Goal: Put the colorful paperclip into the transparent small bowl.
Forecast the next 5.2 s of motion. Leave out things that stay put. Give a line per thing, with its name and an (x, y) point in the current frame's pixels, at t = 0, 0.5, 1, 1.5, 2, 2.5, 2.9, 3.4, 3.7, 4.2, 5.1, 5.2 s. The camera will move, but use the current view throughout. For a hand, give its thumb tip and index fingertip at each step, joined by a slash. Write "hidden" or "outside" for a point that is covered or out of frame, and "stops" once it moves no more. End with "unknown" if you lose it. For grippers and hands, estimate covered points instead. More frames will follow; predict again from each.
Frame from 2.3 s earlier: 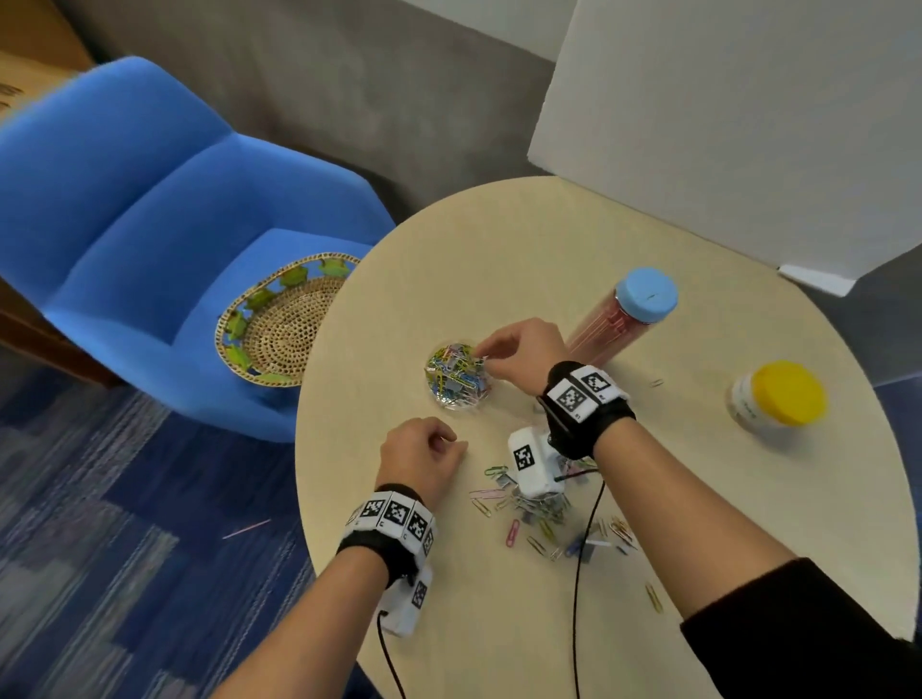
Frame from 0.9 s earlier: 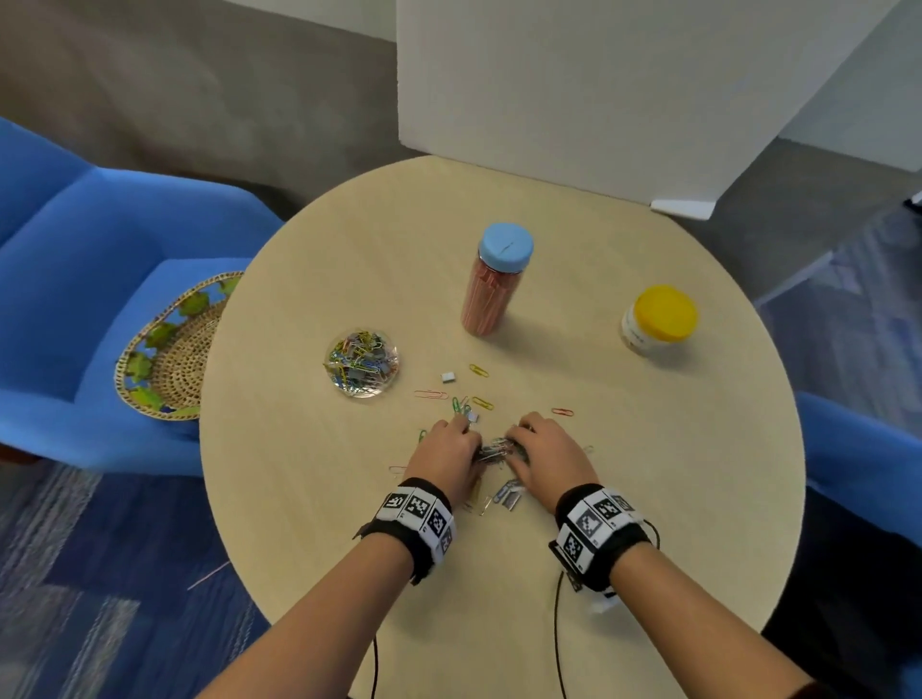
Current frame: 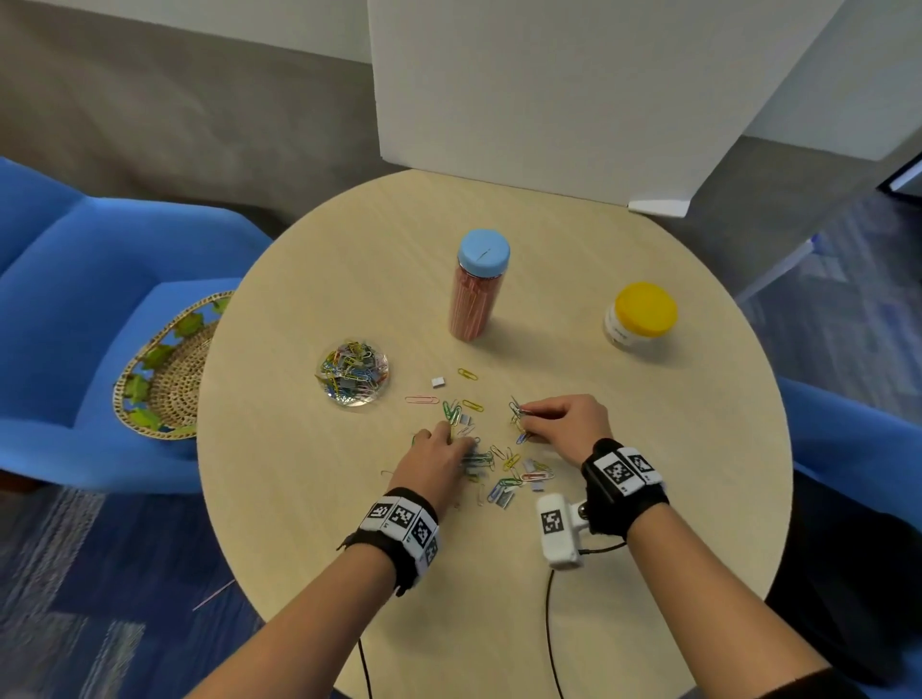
bunch of colorful paperclips: (493, 458) (479, 454) (434, 438) (357, 455) (357, 455) (357, 455) (357, 455) (492, 485) (509, 480) (511, 461) (437, 443) (438, 439)
left hand: (459, 463)/(474, 431) (449, 444)/(453, 431) (350, 359)/(351, 351) (315, 403)/(304, 387) (328, 419)/(307, 398) (343, 433)/(321, 430) (438, 510)/(403, 436) (473, 475)/(455, 436) (513, 503)/(498, 428) (479, 447)/(476, 439) (350, 352)/(346, 349) (350, 354)/(347, 351)
right hand: (521, 423)/(521, 409) (510, 424)/(509, 413) (453, 406)/(452, 393) (389, 352)/(385, 347) (335, 349)/(340, 343) (444, 440)/(411, 412) (589, 439)/(575, 439) (533, 491)/(531, 480) (577, 470)/(563, 421) (522, 526)/(531, 434) (433, 450)/(434, 433) (435, 443)/(437, 437)

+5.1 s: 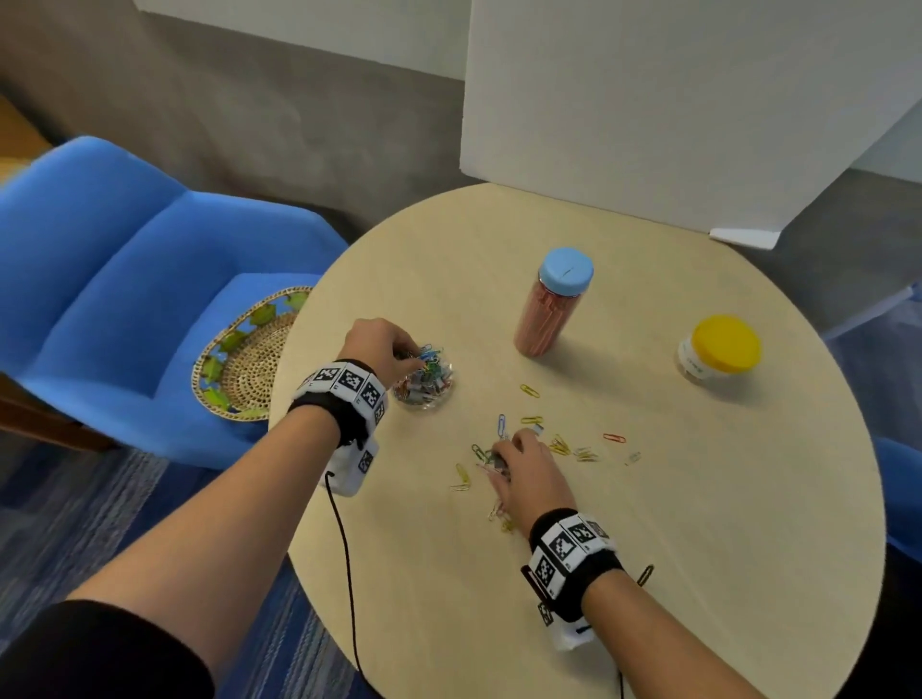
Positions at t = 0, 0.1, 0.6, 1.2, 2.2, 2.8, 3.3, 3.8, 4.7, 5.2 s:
bunch of colorful paperclips: (504, 458) (505, 455) (505, 449) (499, 467) (499, 467) (496, 479) (508, 474) (520, 479) (508, 459) (492, 454)
left hand: (421, 358)/(416, 354) (420, 359)/(417, 356) (409, 362)/(417, 340) (369, 397)/(360, 368) (383, 407)/(361, 375) (372, 433)/(375, 398) (405, 460)/(405, 431) (479, 473)/(462, 435) (484, 454)/(486, 450) (417, 385)/(414, 381)
right hand: (491, 464)/(493, 448) (494, 457)/(495, 452) (511, 465)/(486, 436) (464, 394)/(464, 374) (568, 417)/(542, 386) (510, 437)/(477, 394) (590, 444)/(569, 405) (578, 495)/(589, 443) (507, 479)/(525, 428) (480, 459)/(485, 429)

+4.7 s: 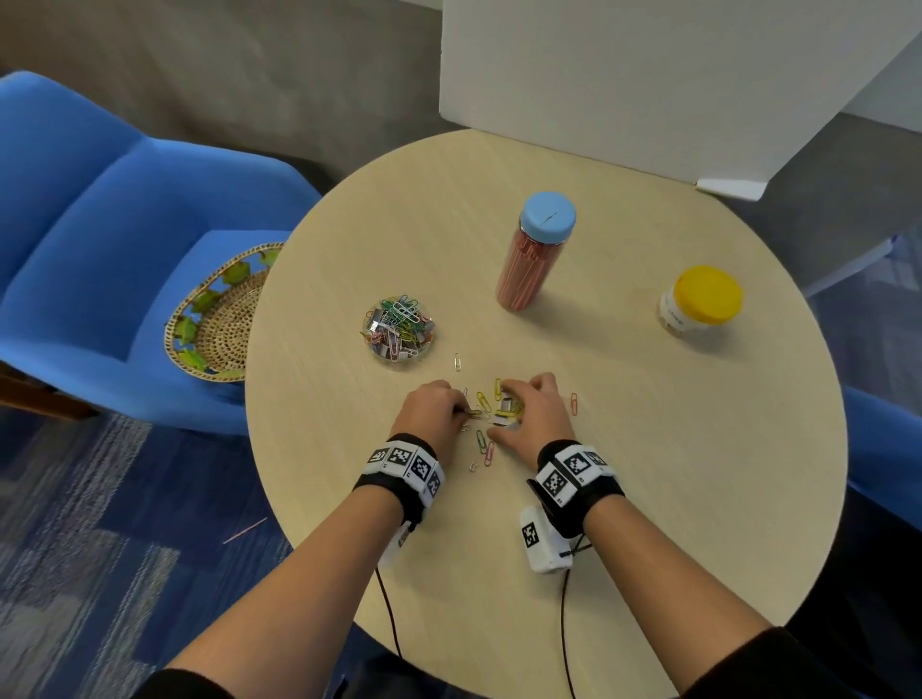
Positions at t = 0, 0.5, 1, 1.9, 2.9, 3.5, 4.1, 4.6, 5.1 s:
bunch of colorful paperclips: (490, 412) (474, 407) (472, 399) (469, 399) (428, 353) (389, 339) (390, 341) (494, 402) (500, 397)
left hand: (466, 407)/(468, 403) (396, 338)/(393, 335) (388, 307)/(379, 311) (394, 316)/(385, 309) (361, 362)/(355, 369) (354, 368)/(351, 373) (352, 372)/(350, 374) (361, 335)/(357, 339) (382, 312)/(380, 306)
right hand: (489, 431)/(506, 381) (462, 412)/(467, 383) (485, 404)/(466, 396) (461, 440)/(445, 427) (421, 365)/(416, 350) (392, 337)/(386, 331) (396, 342)/(390, 348) (514, 348)/(512, 338) (525, 420)/(536, 373)

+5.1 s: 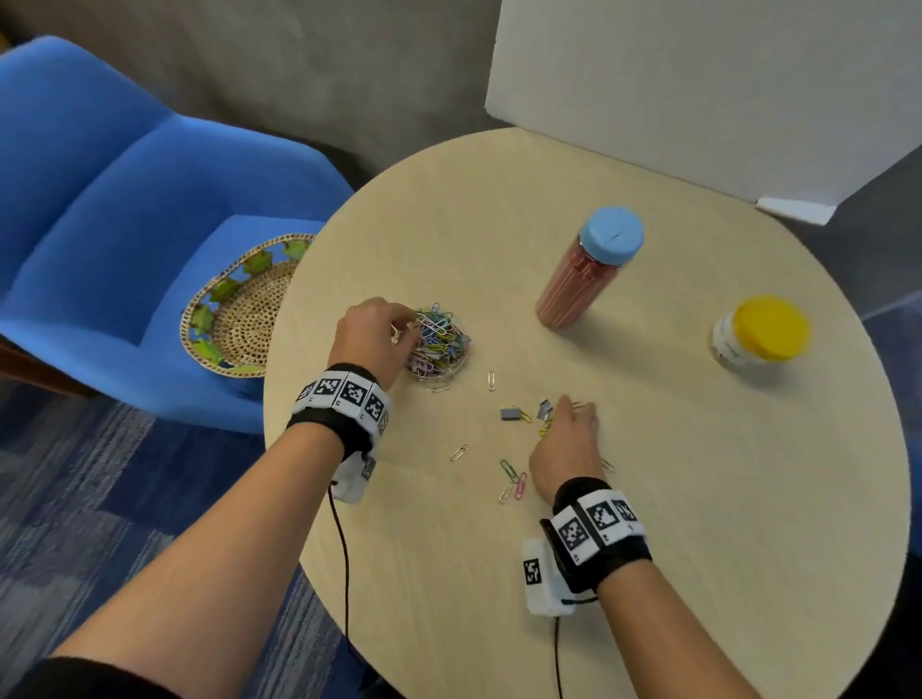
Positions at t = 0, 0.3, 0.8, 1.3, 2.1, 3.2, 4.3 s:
bunch of colorful paperclips: (536, 424) (507, 419) (515, 421) (520, 462) (534, 454) (515, 434) (523, 437)
left hand: (416, 323)/(414, 317) (442, 406)/(441, 394) (466, 425)/(459, 409) (500, 525)/(474, 420) (527, 469)/(506, 421) (458, 405)/(458, 397) (440, 343)/(439, 335)
right hand: (561, 450)/(575, 399) (525, 428)/(508, 381) (549, 424)/(546, 407) (565, 449)/(526, 410) (578, 481)/(568, 440) (516, 455)/(528, 398) (521, 442)/(516, 434)

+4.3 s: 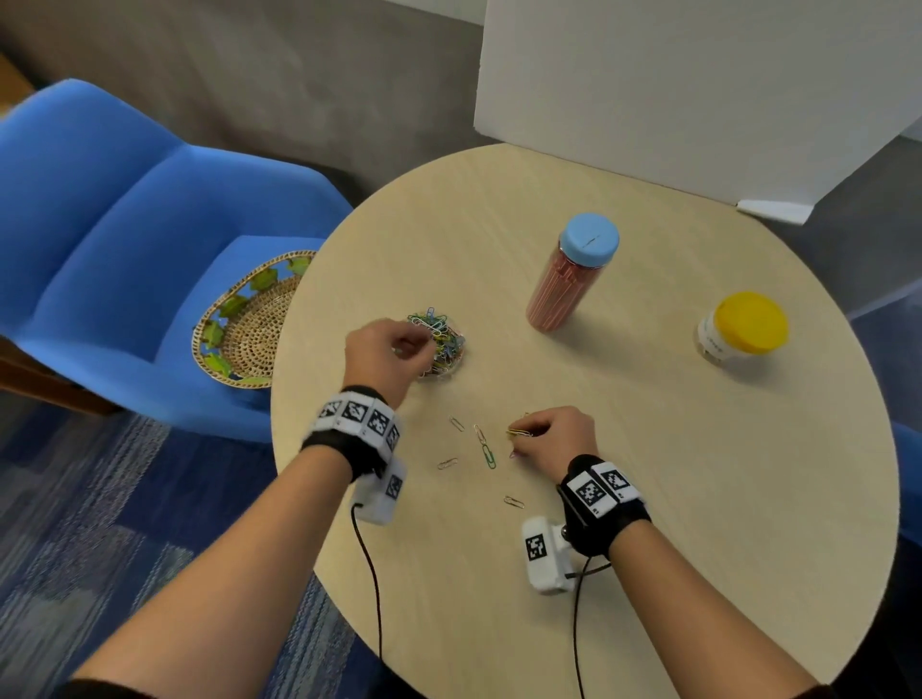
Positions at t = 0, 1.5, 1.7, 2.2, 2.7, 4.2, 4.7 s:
bunch of colorful paperclips: (516, 434) (523, 435) (523, 435) (490, 450) (507, 457) (421, 328) (420, 330)
left hand: (434, 347)/(433, 339) (489, 465)/(469, 403) (488, 455)/(489, 421) (458, 465)/(455, 440) (515, 482)/(503, 427) (415, 327)/(412, 325) (421, 329)/(416, 323)
right hand: (514, 439)/(509, 431) (560, 386)/(540, 370) (566, 440)/(544, 410) (536, 471)/(501, 437) (520, 506)/(537, 453) (520, 460)/(520, 458) (517, 448)/(515, 455)

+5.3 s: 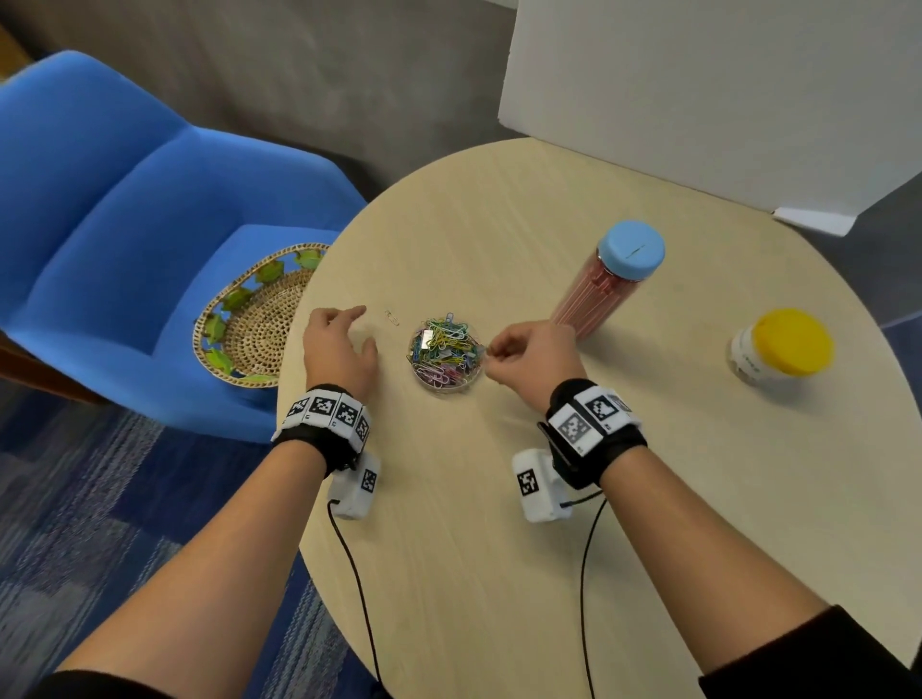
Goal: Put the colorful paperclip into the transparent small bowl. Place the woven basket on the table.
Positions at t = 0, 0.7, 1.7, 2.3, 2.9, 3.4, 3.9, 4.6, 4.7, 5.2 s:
woven basket with green decorations: (258, 319) (258, 319) (258, 319) (258, 319) (258, 319) (258, 319) (267, 319) (48, 75) (93, 14) (814, 306)
left hand: (369, 337)/(363, 310) (387, 347)/(416, 305) (397, 346)/(393, 353) (476, 354)/(465, 357) (326, 306)/(319, 305) (221, 365)/(186, 367) (236, 368)/(234, 379) (61, 248)/(78, 250) (83, 213)/(92, 207) (550, 258)/(552, 257)
right hand: (488, 364)/(487, 361) (496, 363)/(486, 360) (481, 458)/(503, 387) (482, 457)/(503, 387) (444, 478)/(452, 430) (369, 480)/(329, 401) (356, 478)/(357, 420) (372, 491)/(342, 412) (377, 471)/(362, 393) outside

